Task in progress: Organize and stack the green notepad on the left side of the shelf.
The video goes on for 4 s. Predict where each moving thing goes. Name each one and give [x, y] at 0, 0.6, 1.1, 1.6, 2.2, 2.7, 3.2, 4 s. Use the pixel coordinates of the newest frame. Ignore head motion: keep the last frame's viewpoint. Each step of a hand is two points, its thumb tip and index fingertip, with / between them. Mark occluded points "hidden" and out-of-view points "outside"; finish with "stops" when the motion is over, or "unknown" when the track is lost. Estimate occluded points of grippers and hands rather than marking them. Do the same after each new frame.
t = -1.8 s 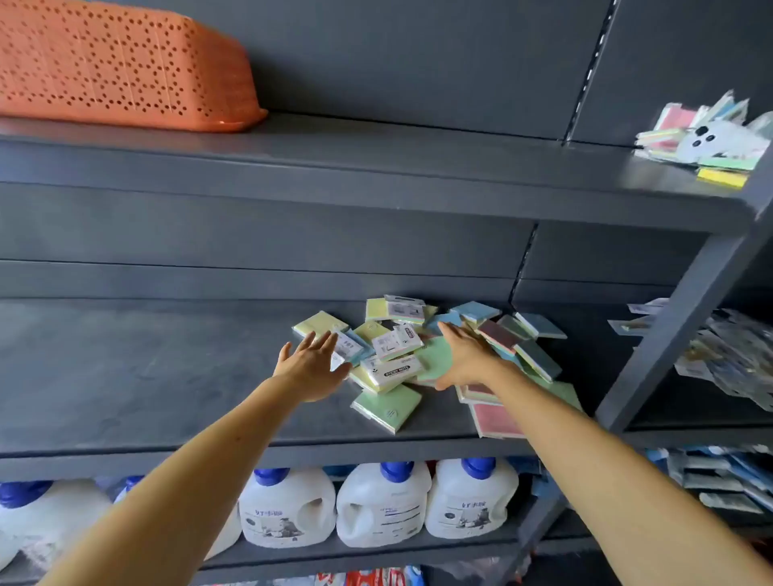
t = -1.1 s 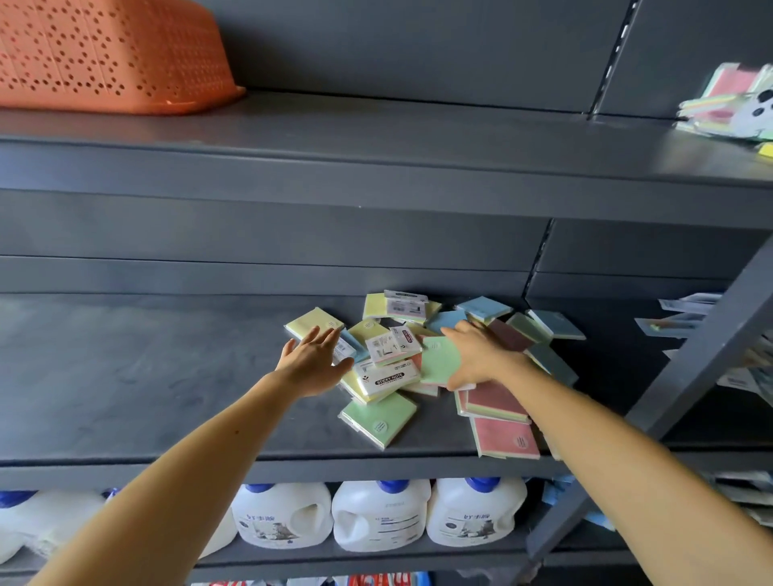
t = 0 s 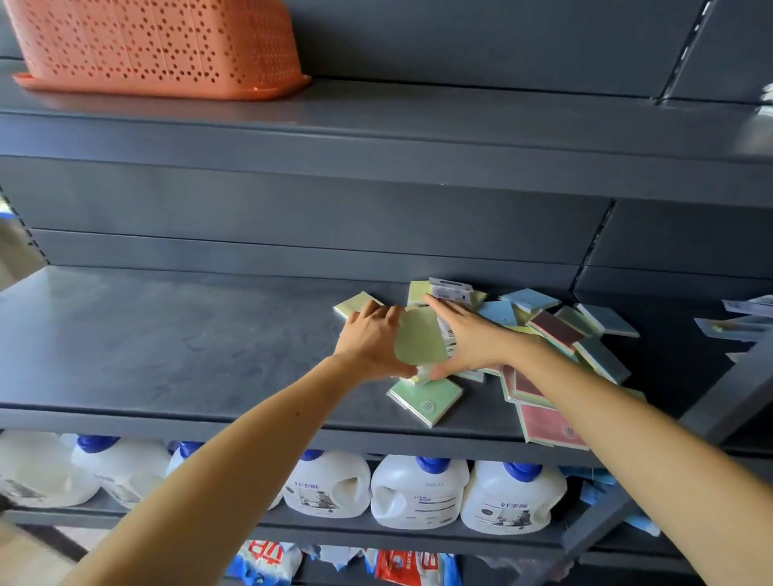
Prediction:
green notepad: [419, 337] [214, 323] [128, 309] [45, 321] stops
left hand: [417, 366]/[403, 306] [202, 349]/[206, 288] [102, 331]/[118, 277] [16, 336]/[43, 289] [23, 342]/[48, 283] [201, 346]/[228, 286] [339, 383]/[361, 317] [354, 391]/[364, 324]
right hand: [425, 378]/[426, 291] [362, 350]/[379, 301] [232, 336]/[258, 292] [195, 346]/[219, 303] [180, 350]/[206, 308] [239, 364]/[268, 319] [404, 403]/[441, 346] [410, 411]/[434, 339]

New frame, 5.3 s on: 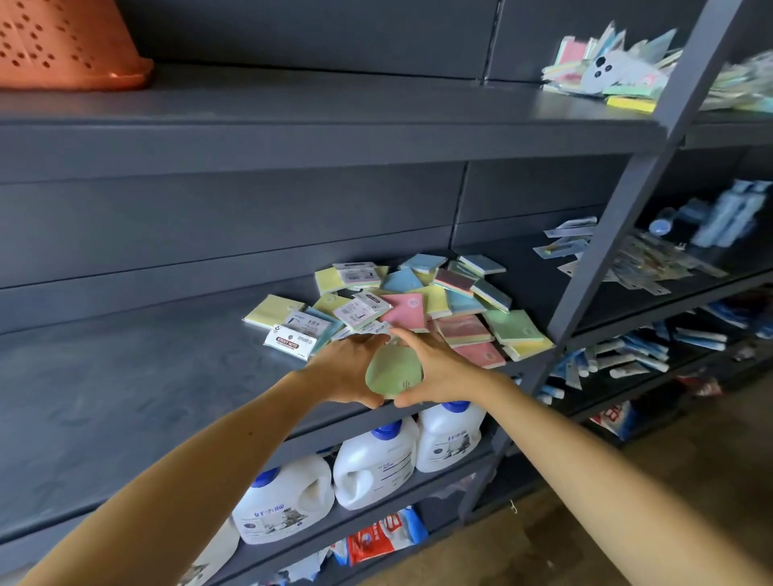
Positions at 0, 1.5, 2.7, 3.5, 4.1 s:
green notepad: [394, 370] [441, 334] outside outside outside
green notepad: [512, 325] [516, 323] outside outside outside
left hand: [384, 400]/[389, 332] [441, 358]/[424, 297] outside outside outside
right hand: [394, 401]/[388, 322] [506, 333]/[523, 286] outside outside outside

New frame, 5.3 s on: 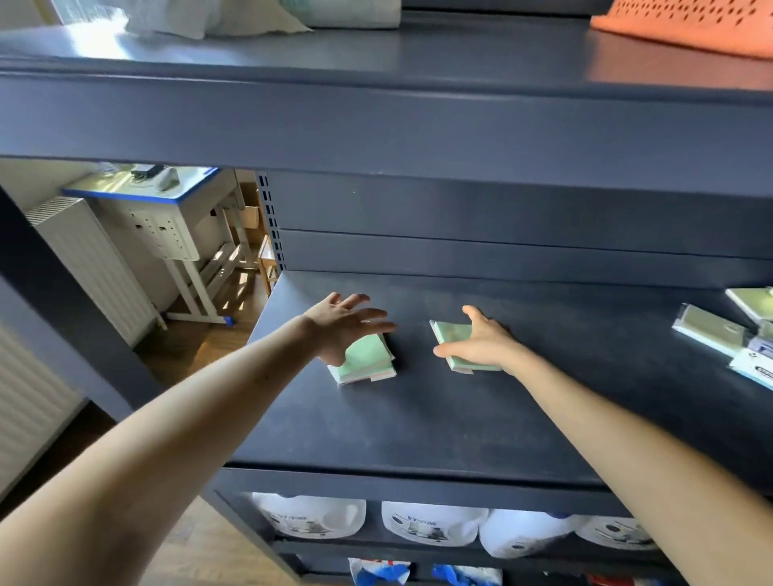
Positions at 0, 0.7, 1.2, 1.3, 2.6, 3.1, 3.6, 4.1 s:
green notepad: [361, 356] [370, 353] [368, 324] [368, 322] [382, 346] [378, 336] [379, 332] [379, 355]
green notepad: [459, 344] [472, 344] [481, 342] [478, 342] [474, 346] [474, 350] [466, 351] [466, 351]
left hand: [347, 346]/[398, 317] [364, 383]/[390, 325] [370, 321]/[383, 329] [373, 318]/[382, 328] [390, 375]/[372, 322] [392, 351]/[362, 312] [404, 335]/[372, 315] [392, 317]/[376, 324]
right hand: [436, 347]/[465, 304] [450, 349]/[477, 304] [458, 344]/[486, 302] [457, 344]/[483, 302] [452, 350]/[478, 305] [452, 355]/[478, 309] [443, 355]/[470, 308] [443, 355]/[468, 308]

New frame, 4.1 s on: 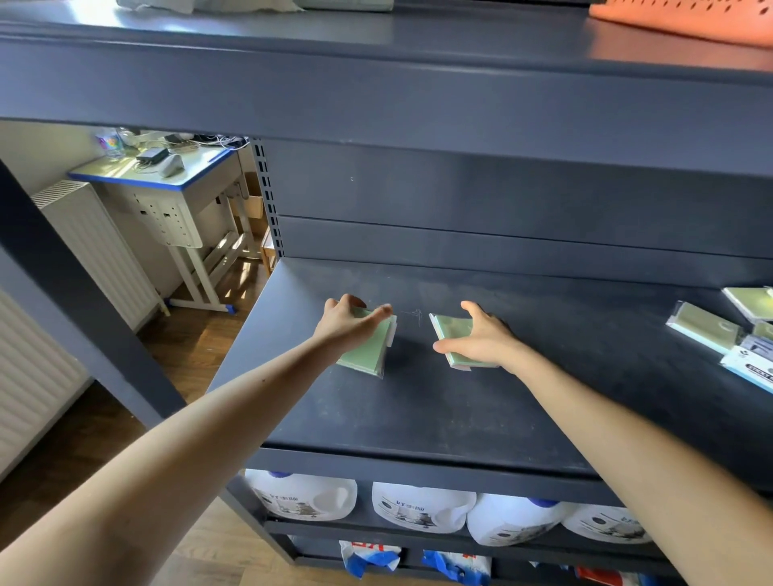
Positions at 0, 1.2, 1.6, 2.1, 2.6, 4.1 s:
green notepad: [368, 338] [370, 348] [356, 367] stops
green notepad: [458, 340] [455, 341] [450, 343] [408, 326] [376, 331] [370, 348]
left hand: [386, 304]/[370, 311] [370, 330]/[381, 320] [403, 349]/[395, 315] [404, 325]/[408, 318] [361, 328]/[364, 309] [364, 353]/[347, 309]
right hand: [435, 343]/[462, 298] [432, 345]/[458, 303] [419, 335]/[452, 306] [394, 296]/[403, 319] [386, 294]/[389, 323] [386, 323]/[385, 321]

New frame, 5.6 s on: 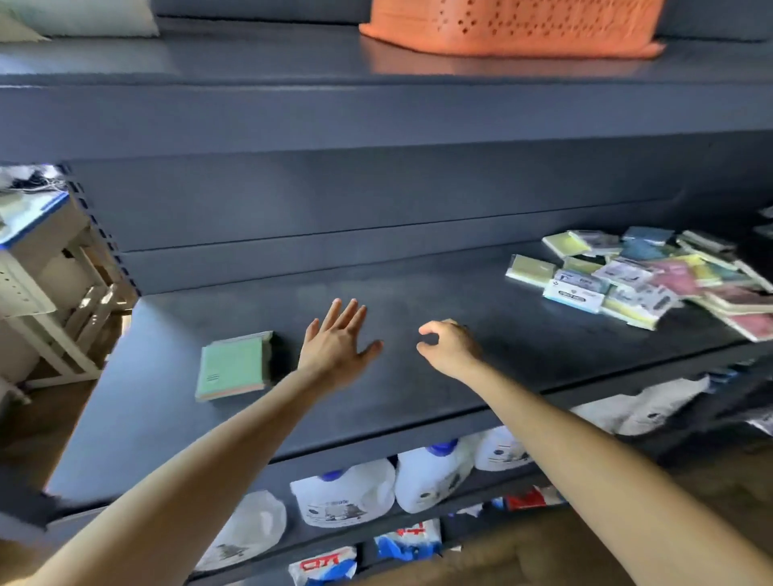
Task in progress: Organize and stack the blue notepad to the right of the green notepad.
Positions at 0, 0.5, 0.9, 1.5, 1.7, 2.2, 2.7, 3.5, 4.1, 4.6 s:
blue sticky note pack with white header: [572, 296] [572, 296] [564, 299] [549, 297] [553, 297] [560, 269] [572, 268] [469, 335] [342, 359] [322, 355]
left hand: [381, 337]/[363, 299] [530, 320]/[499, 286] [564, 297]/[537, 266] [545, 278]/[525, 246] [544, 277]/[525, 248] [546, 279]/[527, 260] [576, 268]/[567, 259] [466, 326]/[461, 326] [322, 350]/[315, 350] [328, 373]/[319, 344]
right hand: [422, 339]/[420, 328] [567, 324]/[556, 312] [598, 310]/[587, 299] [563, 298]/[560, 285] [564, 293]/[569, 288] [573, 264]/[575, 267] [591, 240]/[590, 240] [488, 305]/[474, 288] [362, 334]/[349, 311] [337, 331]/[324, 325]

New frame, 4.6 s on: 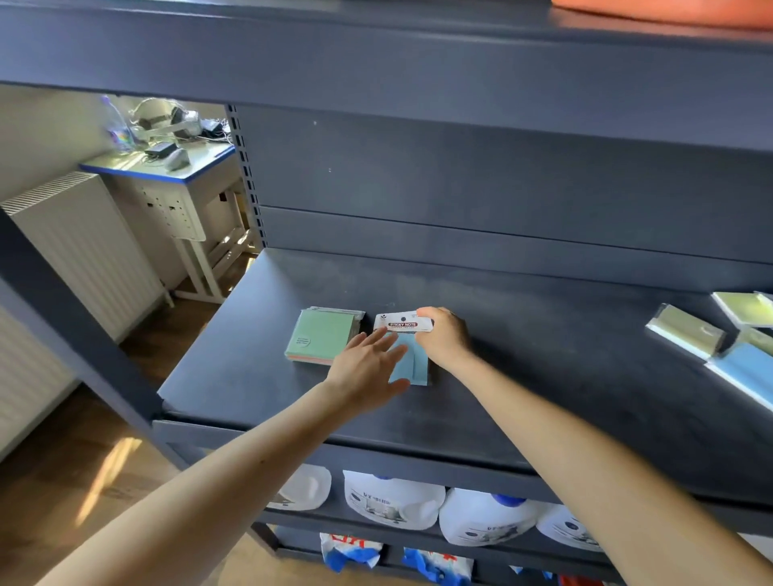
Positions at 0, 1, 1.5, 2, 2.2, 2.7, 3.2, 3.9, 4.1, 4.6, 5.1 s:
blue sticky note pack with white header: [406, 352] [408, 351] [388, 349] stops
blue notepad: [748, 371] [748, 371] [748, 371] [748, 371] [734, 363] [731, 358] [682, 341] [615, 346] [596, 347] [528, 352] [473, 341]
left hand: [408, 374]/[406, 339] [424, 365]/[422, 324] [560, 378]/[547, 334] [644, 377]/[625, 333] [646, 376]/[622, 333] [650, 381]/[622, 339] [680, 366]/[631, 336] [621, 340]/[612, 349] [574, 331]/[581, 350] [514, 330]/[528, 339] [454, 320]/[464, 313]
right hand: [428, 332]/[416, 321] [425, 328]/[418, 313] [576, 362]/[572, 345] [717, 385]/[748, 352] [716, 384]/[757, 337] [721, 376]/[759, 331] [679, 339]/[703, 306] [650, 321]/[621, 341] [641, 317]/[613, 347] [563, 325]/[549, 337] [506, 316]/[492, 311]

